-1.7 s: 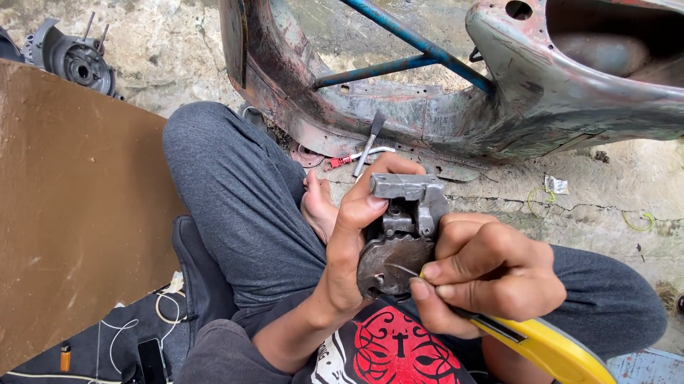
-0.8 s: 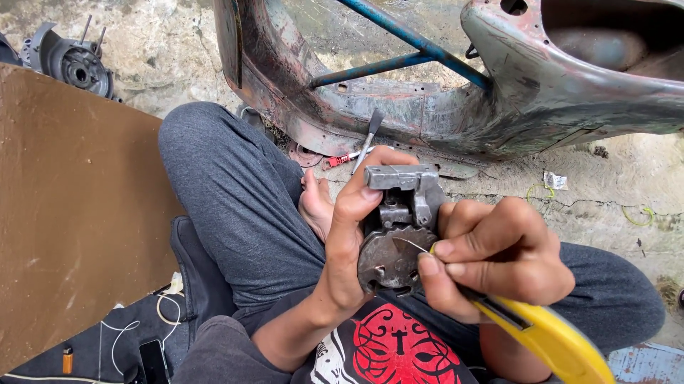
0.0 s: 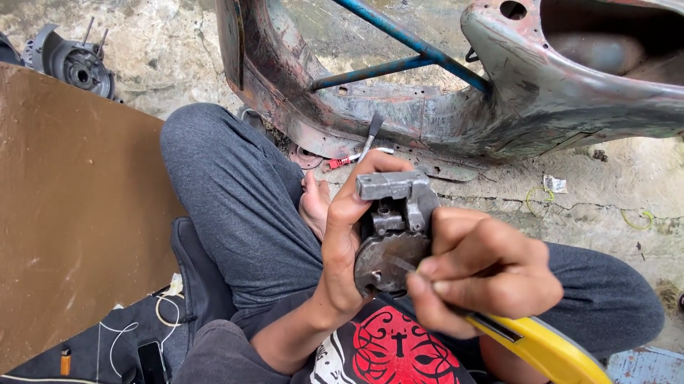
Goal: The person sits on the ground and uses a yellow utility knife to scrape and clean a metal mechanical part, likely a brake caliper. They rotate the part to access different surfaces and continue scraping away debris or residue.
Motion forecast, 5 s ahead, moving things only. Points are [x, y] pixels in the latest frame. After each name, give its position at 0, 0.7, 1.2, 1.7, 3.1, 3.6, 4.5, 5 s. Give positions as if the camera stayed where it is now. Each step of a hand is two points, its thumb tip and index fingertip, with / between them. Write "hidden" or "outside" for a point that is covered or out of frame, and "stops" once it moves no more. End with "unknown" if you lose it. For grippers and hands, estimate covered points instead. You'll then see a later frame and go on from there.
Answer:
yellow utility knife: [524, 337] [530, 298] [524, 296] [525, 291] [609, 276] [612, 268] [566, 292] [539, 298]
grey metal housing with toothed disc: [393, 231] [392, 233] [391, 231] [386, 225] [427, 244] [441, 243] [403, 253] [388, 238]
left hand: [363, 194]/[410, 175] [361, 188]/[409, 175] [360, 181]/[413, 176] [357, 181]/[407, 173] [430, 330]/[429, 180] [448, 321]/[433, 171] [362, 242]/[420, 186] [354, 195]/[404, 181]
right hand: [416, 276]/[444, 292] [425, 268]/[471, 273] [416, 270]/[453, 276] [413, 259]/[450, 265] [511, 253]/[571, 240] [511, 241]/[574, 232] [447, 274]/[499, 271] [422, 272]/[460, 273]

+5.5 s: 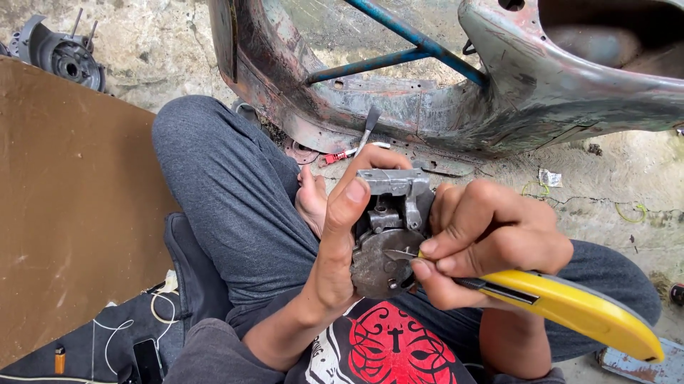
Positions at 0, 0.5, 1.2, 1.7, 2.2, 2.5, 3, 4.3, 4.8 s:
yellow utility knife: [537, 295] [581, 253] [636, 285] [630, 291] [637, 287] [649, 277] [652, 272] [444, 240] [457, 212]
grey metal housing with toothed disc: [391, 230] [399, 231] [424, 265] [436, 276] [433, 277] [423, 256] [406, 244] [385, 201] [404, 175]
left hand: [357, 185]/[406, 170] [364, 195]/[414, 173] [475, 287]/[439, 223] [463, 290]/[453, 228] [471, 301]/[453, 210] [419, 243]/[464, 201] [377, 178]/[441, 190] [360, 145]/[414, 151] [369, 153]/[419, 151]
right hand: [420, 259]/[456, 262] [468, 256]/[520, 243] [521, 288]/[582, 267] [508, 286]/[566, 275] [514, 274]/[574, 262] [579, 267]/[634, 233] [545, 242]/[642, 220] [424, 201]/[408, 166] [430, 163]/[433, 125]

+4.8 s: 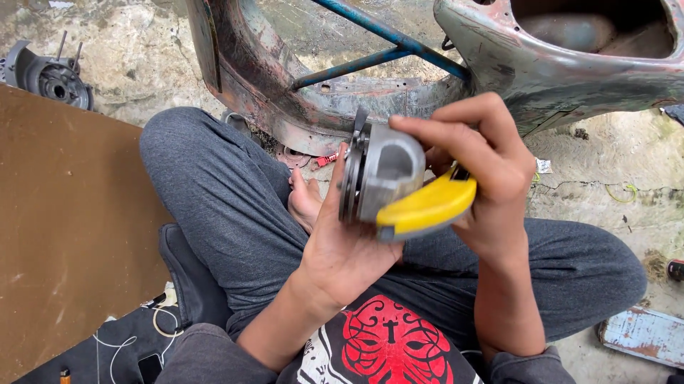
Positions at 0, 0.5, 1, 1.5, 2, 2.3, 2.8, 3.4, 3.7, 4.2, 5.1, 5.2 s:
yellow utility knife: [433, 205] [477, 110] [428, 145] [408, 176] [427, 162] [435, 163] [439, 159] [435, 161] [433, 161] [456, 94] [363, 151] [368, 150]
grey metal housing with toothed disc: [381, 174] [413, 155] [384, 204] [367, 218] [376, 217] [381, 220] [385, 223] [385, 224] [383, 222] [400, 160] [328, 174] [326, 169]
left hand: [345, 155]/[394, 149] [371, 218]/[388, 174] [360, 257]/[335, 135] [343, 245]/[311, 156] [369, 248]/[329, 146] [360, 268]/[332, 148] [356, 270]/[331, 152] [363, 260]/[332, 151] [365, 256]/[331, 148] [373, 239]/[347, 125] [312, 181]/[309, 120] [310, 179]/[305, 115]
right hand: [404, 160]/[401, 123] [450, 139]/[442, 131] [407, 176]/[395, 159] [384, 205]/[376, 176] [407, 195]/[393, 175] [413, 199]/[396, 184] [417, 196]/[394, 187] [418, 194]/[405, 189] [414, 193]/[403, 181] [437, 126]/[408, 144] [353, 176]/[365, 159] [372, 164]/[374, 163]

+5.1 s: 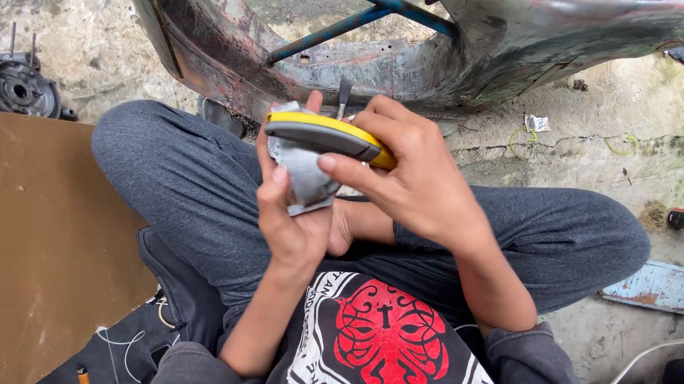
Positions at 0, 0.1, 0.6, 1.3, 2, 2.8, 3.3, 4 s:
yellow utility knife: [337, 137] [340, 136] [634, 81] [645, 52] [624, 228] [633, 251] [618, 211] [657, 249]
grey metal housing with toothed disc: [301, 165] [300, 159] [317, 133] [360, 159] [388, 197] [390, 207] [405, 218] [435, 246]
left hand: [284, 176]/[276, 106] [281, 174]/[270, 100] [369, 182]/[278, 72] [410, 228]/[332, 91] [418, 278]/[378, 108] [415, 285]/[385, 120] [429, 298]/[405, 137] [453, 329]/[448, 171]
right hand: [328, 166]/[340, 145] [346, 152]/[349, 150] [635, 120]/[571, 81] [558, 114]/[534, 89] [508, 224]/[596, 195] [627, 264]/[577, 217] [487, 263]/[534, 222] [487, 265]/[562, 253]

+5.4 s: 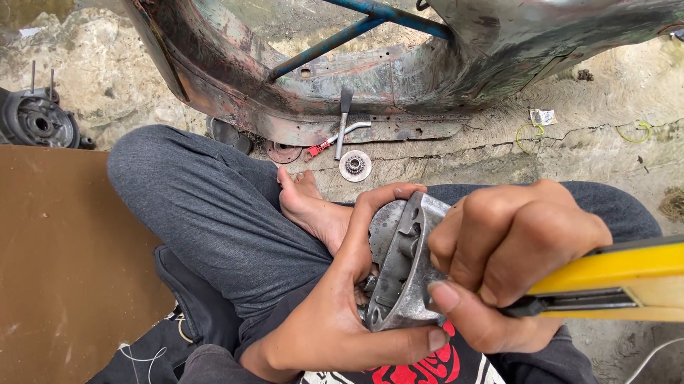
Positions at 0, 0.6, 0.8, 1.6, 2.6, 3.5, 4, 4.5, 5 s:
yellow utility knife: [609, 284] [604, 274] [597, 270] [590, 253] [564, 221] [551, 205] [549, 190] [545, 195] [555, 190]
grey metal housing with toothed disc: [408, 261] [397, 254] [396, 255] [391, 248] [382, 233] [380, 227] stops
left hand: [433, 341]/[417, 186] [415, 329]/[405, 181] [414, 329]/[404, 180] [413, 322]/[402, 176] [403, 300]/[392, 170] [398, 292]/[387, 168] stops
right hand: [443, 294]/[503, 294] [428, 283]/[491, 278] [426, 285]/[486, 281] [420, 270]/[481, 265] [401, 247]/[453, 243] [396, 236]/[445, 233] [397, 222]/[443, 217] [396, 229]/[444, 225] [398, 222]/[447, 214]

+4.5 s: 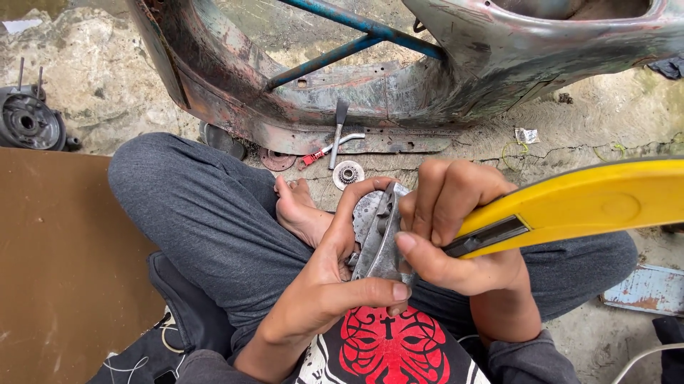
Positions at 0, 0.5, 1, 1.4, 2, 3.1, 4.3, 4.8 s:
yellow utility knife: [545, 211] [554, 207] [546, 209] [546, 201] [543, 199] [542, 186] [581, 200] [483, 288]
grey metal housing with toothed disc: [383, 235] [386, 235] [383, 235] [384, 237] [384, 235] [386, 233] [379, 240] [373, 248]
left hand: [400, 296]/[391, 178] [400, 295]/[392, 178] [400, 297]/[390, 179] [398, 298]/[391, 180] [396, 294]/[391, 179] [398, 290]/[392, 177] [378, 303]/[392, 176] [378, 315]/[385, 181]
right hand: [404, 238]/[450, 235] [407, 231]/[455, 226] [401, 238]/[448, 234] [402, 235]/[450, 231] [400, 234]/[448, 230] [402, 222]/[449, 215] [486, 202]/[490, 153] [425, 294]/[381, 239]

